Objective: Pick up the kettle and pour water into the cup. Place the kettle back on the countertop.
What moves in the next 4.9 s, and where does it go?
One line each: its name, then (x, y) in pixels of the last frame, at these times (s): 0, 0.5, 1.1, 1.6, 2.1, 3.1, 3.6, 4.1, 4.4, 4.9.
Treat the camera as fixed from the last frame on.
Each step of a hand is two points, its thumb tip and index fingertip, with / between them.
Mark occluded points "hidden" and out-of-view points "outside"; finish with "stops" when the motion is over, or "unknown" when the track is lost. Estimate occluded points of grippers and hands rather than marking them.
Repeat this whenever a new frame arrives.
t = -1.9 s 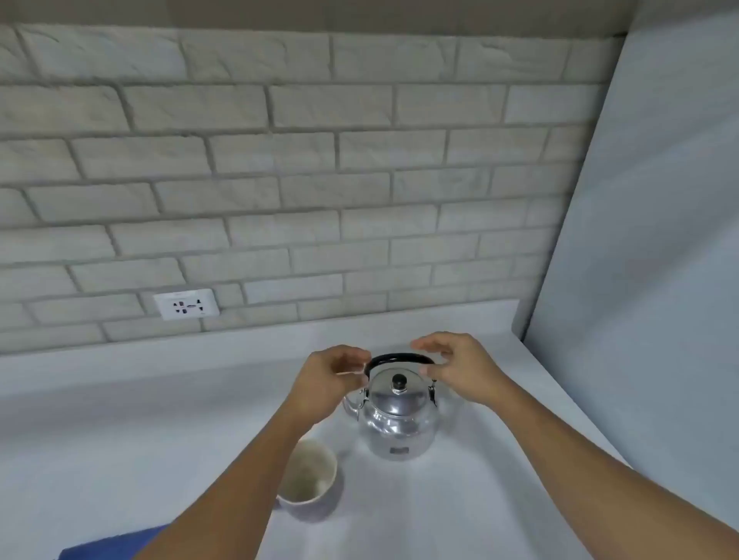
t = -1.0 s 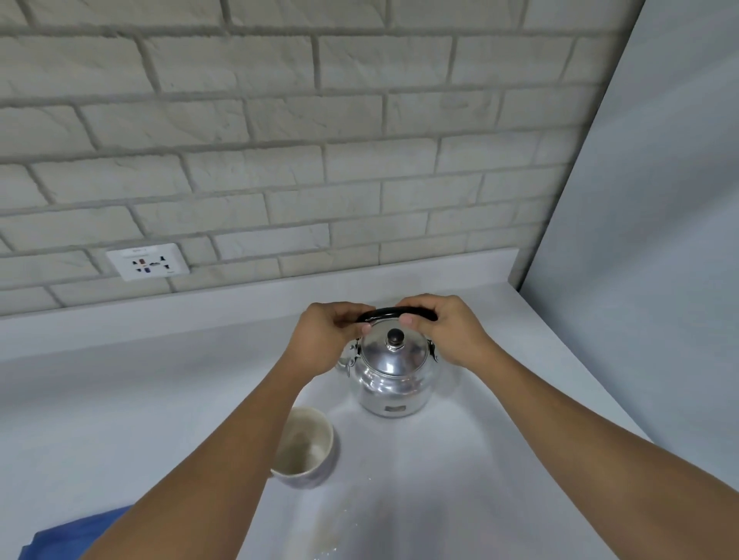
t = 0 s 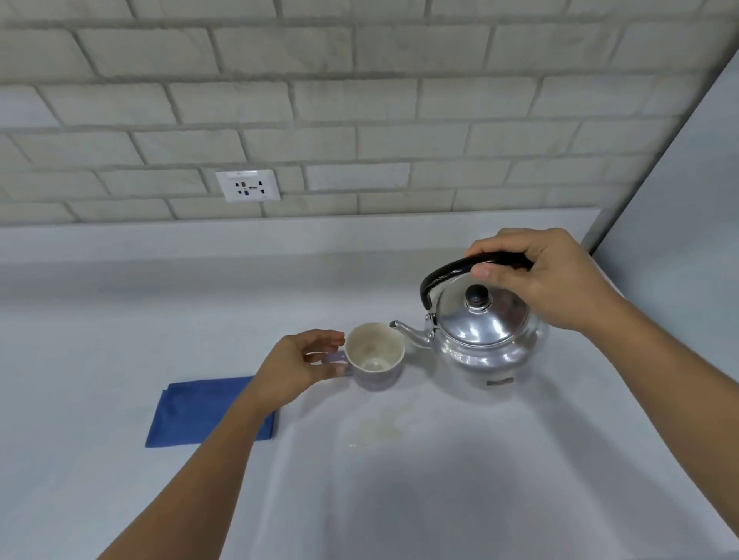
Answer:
silver kettle with black handle: (484, 331) (481, 333) (487, 326) (491, 321) (490, 313) (478, 317) (480, 342) (486, 324) (480, 304) (476, 302)
left hand: (349, 369)/(344, 338) (339, 364)/(342, 353) (337, 364)/(340, 354) (337, 364)/(340, 353) (336, 364)/(340, 354) (336, 364)/(339, 354) (339, 365)/(340, 355) (385, 289)/(387, 274) (447, 270)/(448, 248) (450, 262)/(452, 247)
right hand: (476, 273)/(466, 261) (444, 288)/(436, 280) (429, 287)/(420, 284) (427, 286)/(420, 285) (419, 280)/(413, 280) (420, 280)/(415, 278) (468, 297)/(461, 284) (493, 270)/(491, 255) (492, 246)/(493, 236) (490, 246)/(489, 235)

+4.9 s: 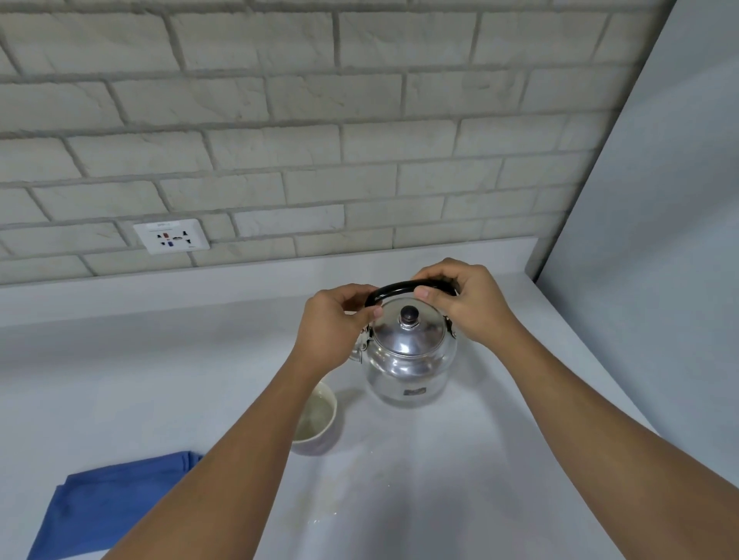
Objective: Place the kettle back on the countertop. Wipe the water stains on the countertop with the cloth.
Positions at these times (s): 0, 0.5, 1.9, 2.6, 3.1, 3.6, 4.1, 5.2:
blue cloth: (113, 503) (113, 503) (113, 503) (130, 503) (113, 536) outside outside (388, 486)
left hand: (378, 311)/(379, 295) (379, 315)/(379, 301) (137, 460)/(147, 434) (83, 512)/(97, 471) (79, 523)/(72, 547) outside outside outside/(211, 511)
right hand: (416, 292)/(413, 281) (417, 297)/(410, 287) (195, 431)/(185, 413) (168, 494)/(189, 471) (163, 527)/(172, 520) (322, 555)/(318, 551) (409, 554)/(399, 539) (369, 480)/(386, 434)

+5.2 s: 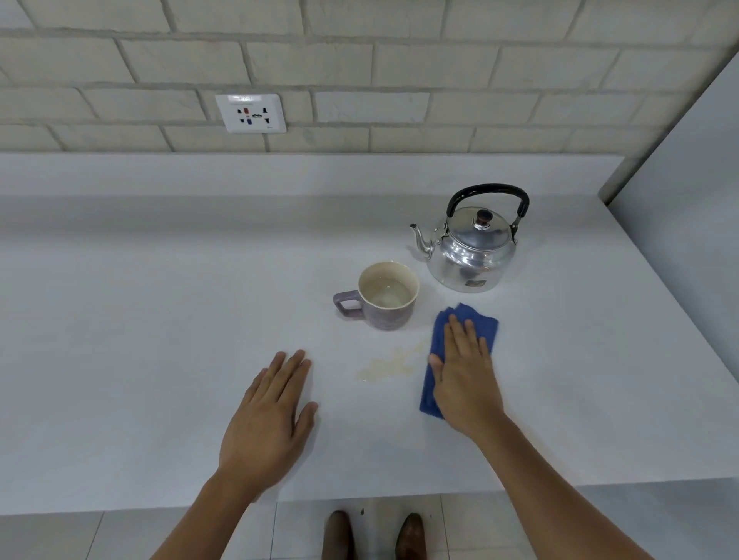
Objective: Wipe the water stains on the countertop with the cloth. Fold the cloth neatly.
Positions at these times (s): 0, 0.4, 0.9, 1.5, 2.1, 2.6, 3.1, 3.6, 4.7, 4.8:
blue cloth: (458, 358) (484, 395) (417, 420) (369, 421) (357, 419) (343, 406) (430, 383) (397, 430) (412, 432) (408, 428)
left hand: (310, 399)/(303, 358) (310, 401)/(302, 360) (309, 402)/(302, 360) (310, 406)/(301, 359) (306, 411)/(302, 368) (306, 411)/(301, 366) (306, 411)/(301, 368) (306, 402)/(305, 367) (367, 413)/(364, 393) (359, 420)/(356, 403)
right hand: (438, 354)/(456, 319) (476, 399)/(475, 361) (419, 439)/(400, 398) (367, 441)/(349, 399) (360, 438)/(339, 402) (334, 420)/(327, 377) (421, 394)/(420, 353) (407, 442)/(382, 407) (456, 438)/(460, 435) (446, 427)/(451, 423)

